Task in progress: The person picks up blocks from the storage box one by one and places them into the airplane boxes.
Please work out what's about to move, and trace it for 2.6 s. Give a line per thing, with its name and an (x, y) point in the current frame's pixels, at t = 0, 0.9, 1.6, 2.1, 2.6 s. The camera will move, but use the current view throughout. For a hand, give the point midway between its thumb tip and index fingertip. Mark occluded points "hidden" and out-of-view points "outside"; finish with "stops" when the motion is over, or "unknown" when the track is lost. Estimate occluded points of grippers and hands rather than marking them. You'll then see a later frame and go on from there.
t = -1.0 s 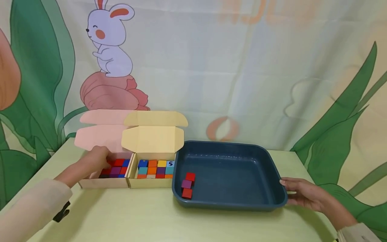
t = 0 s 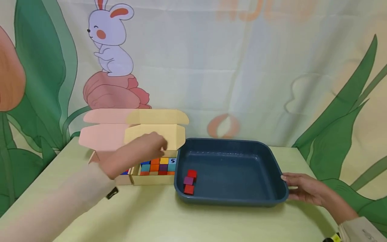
red block: (192, 173) hidden hidden (196, 167) (205, 151)
left hand: (165, 149) (193, 168) unknown

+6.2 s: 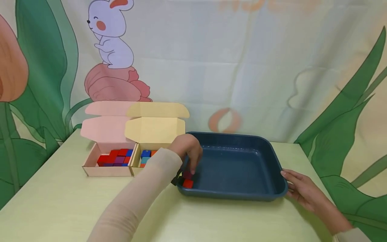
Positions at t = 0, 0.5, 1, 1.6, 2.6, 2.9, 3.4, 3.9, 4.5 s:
purple block: (187, 175) hidden hidden hidden (129, 130) (106, 138) (105, 149) (106, 149) (103, 158)
left hand: (191, 166) (188, 170) (193, 173) (203, 159) (135, 134) (115, 141) (112, 148) (113, 147) (113, 156)

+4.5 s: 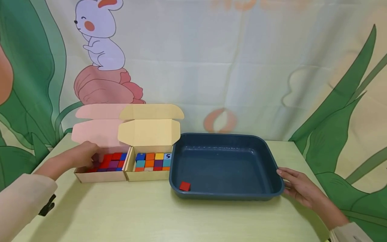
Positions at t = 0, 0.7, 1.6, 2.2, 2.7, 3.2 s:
red block: (185, 186) (185, 186) (194, 174) (199, 166) (160, 143) hidden
left hand: (106, 160) (124, 150) (186, 179) (193, 165) (160, 145) unknown

